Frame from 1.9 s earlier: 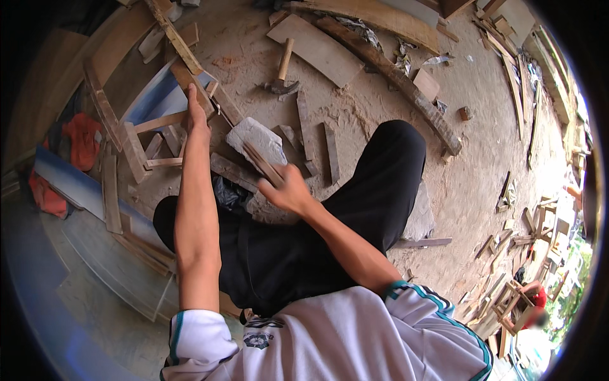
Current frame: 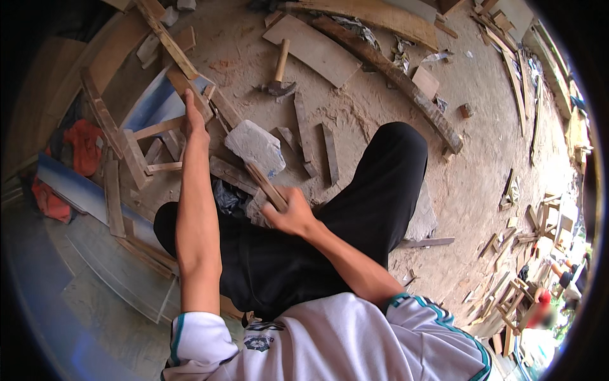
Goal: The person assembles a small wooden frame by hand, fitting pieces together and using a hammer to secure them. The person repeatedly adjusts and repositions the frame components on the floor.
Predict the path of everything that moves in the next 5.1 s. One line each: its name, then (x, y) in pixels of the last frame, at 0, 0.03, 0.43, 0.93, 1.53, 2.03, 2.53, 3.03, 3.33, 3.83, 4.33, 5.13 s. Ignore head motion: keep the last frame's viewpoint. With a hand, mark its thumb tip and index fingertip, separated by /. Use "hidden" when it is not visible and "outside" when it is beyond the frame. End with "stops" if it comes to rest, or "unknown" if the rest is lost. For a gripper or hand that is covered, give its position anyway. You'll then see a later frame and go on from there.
wooden frame with blue panel: (152, 107) (152, 108) (151, 107) (153, 107) (154, 108) (155, 110) (152, 115) (159, 113) (160, 114) (161, 113) (158, 118) (161, 114)
hand saw with wooden handle: (245, 160) (239, 155) (255, 162) (272, 128) (236, 144) (235, 191) (273, 152) (308, 89) (336, 106) (356, 115) (339, 105) (339, 105)
left hand: (186, 90)/(191, 100) (186, 89)/(191, 99) (185, 86)/(193, 100) (185, 94)/(204, 103) (187, 94)/(195, 103) (192, 93)/(199, 105) (195, 94)/(211, 99) (199, 92)/(211, 92) (202, 92)/(223, 95) (205, 91)/(231, 104) (208, 101)/(186, 126) (169, 158)/(144, 166)
right hand: (261, 197)/(264, 194) (260, 194)/(264, 191) (272, 196)/(281, 198) (278, 168)/(285, 173) (259, 188)/(266, 193) (269, 214)/(274, 215) (300, 185)/(313, 184) (314, 126)/(323, 117) (344, 157)/(349, 142) (366, 159)/(372, 158) (261, 113)/(276, 109) (219, 109)/(240, 96)

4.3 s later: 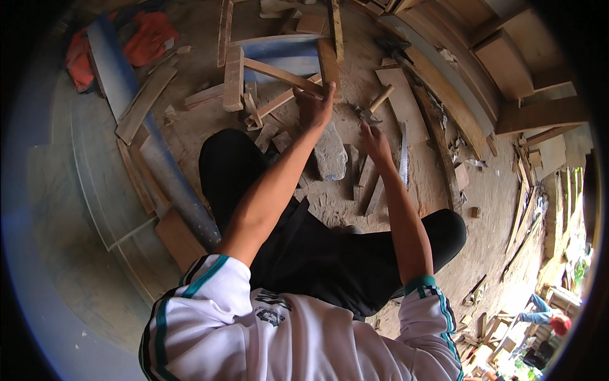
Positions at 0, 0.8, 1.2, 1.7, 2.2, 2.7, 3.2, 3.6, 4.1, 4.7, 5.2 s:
thick wooden block: (296, 160) (296, 160) (296, 160) (296, 160) (296, 160) (296, 160) (293, 156) (293, 156) (296, 180) stops
left hand: (337, 85)/(292, 88) (264, 100)/(229, 89) (255, 100)/(230, 92) (252, 100)/(222, 93) (251, 102)/(220, 88) (246, 100)/(217, 90) (232, 88)/(226, 90) (234, 88)/(238, 94) (230, 84)/(233, 89) (227, 90)/(227, 95) (225, 89)/(222, 96)
right hand: (361, 125)/(364, 130) (334, 98)/(347, 102) (332, 98)/(343, 103) (325, 103)/(351, 96) (335, 111)/(338, 93) (326, 115)/(334, 99) (288, 165)/(297, 147) (288, 173)/(301, 151) (339, 124)/(342, 123) (331, 101)/(332, 101) (331, 72)/(321, 84)

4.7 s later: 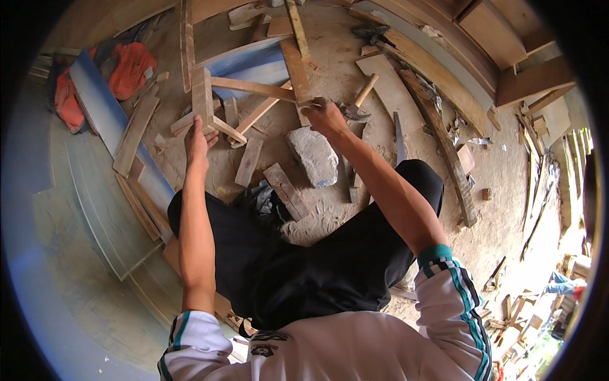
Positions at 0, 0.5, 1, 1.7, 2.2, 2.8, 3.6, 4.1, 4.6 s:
wooden frame with blue panel: (245, 72) (248, 72) (239, 68) (263, 68) (269, 71) (261, 78) (245, 74) (258, 71) (252, 73)
left hand: (198, 116)/(202, 119) (196, 115)/(198, 121) (202, 121)/(209, 120) (243, 122)/(251, 125) (240, 131)/(234, 130) (247, 151)/(239, 152) (233, 146)/(229, 145) (236, 157)/(227, 143) (260, 154)/(245, 144)
right hand: (304, 106)/(307, 105) (296, 76)/(293, 89) (279, 65)/(282, 66) (236, 87)/(259, 80) (230, 97)/(247, 86) (320, 75)/(323, 92) (304, 56)/(314, 76) (321, 57)/(326, 80) (311, 56)/(318, 79)

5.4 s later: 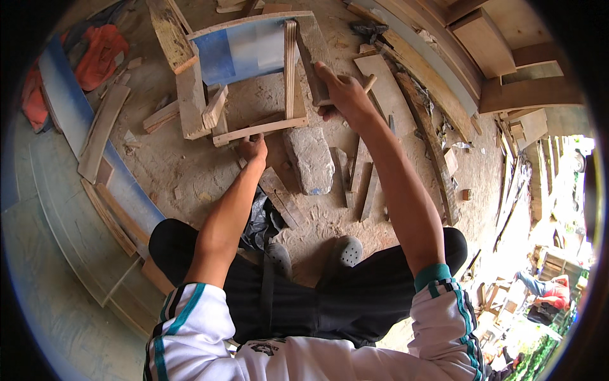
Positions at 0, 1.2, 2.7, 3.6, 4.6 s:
thick wooden block: (282, 198) (282, 198) (275, 191) (344, 92) (315, 96)
left hand: (259, 133)/(247, 133) (194, 105)/(194, 103) (190, 111)/(184, 108) (192, 115)/(189, 115) (316, 96)/(295, 83)
right hand: (317, 65)/(317, 94) (325, 72)/(316, 91) (269, 205)/(280, 175) (319, 106)/(344, 94) (294, 116)/(317, 93)

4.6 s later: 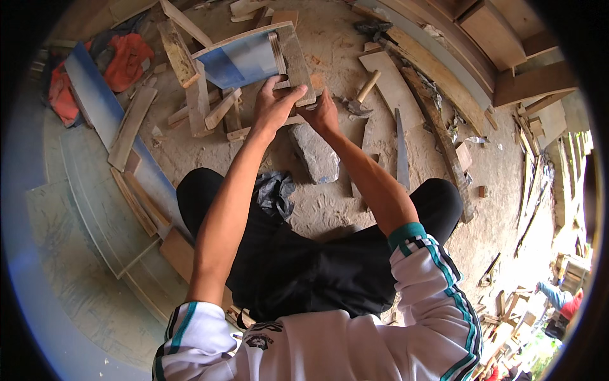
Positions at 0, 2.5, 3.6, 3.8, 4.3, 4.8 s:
long dark wooden slat: (366, 141) (363, 156) (264, 93) (246, 108) stops
thick wooden block: (315, 90) (305, 107) stops
left hand: (305, 88)/(290, 79) (300, 89)/(296, 90) (179, 112)/(189, 108) (192, 120)/(197, 117) (195, 118)/(194, 116) (195, 123)/(197, 124)
right hand: (297, 110)/(317, 88) (355, 171)/(371, 172) (336, 71)/(332, 77) (312, 83)/(313, 88) (305, 86)/(313, 81) (311, 98)/(314, 87)

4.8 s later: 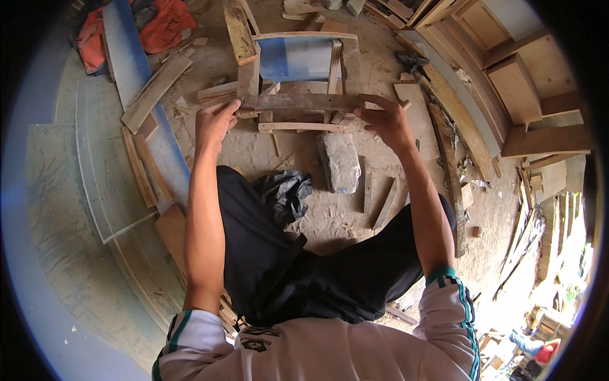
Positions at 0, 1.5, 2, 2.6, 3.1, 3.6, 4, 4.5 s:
left hand: (238, 101)/(237, 103) (346, 125)/(341, 82) (351, 118)/(351, 84) stops

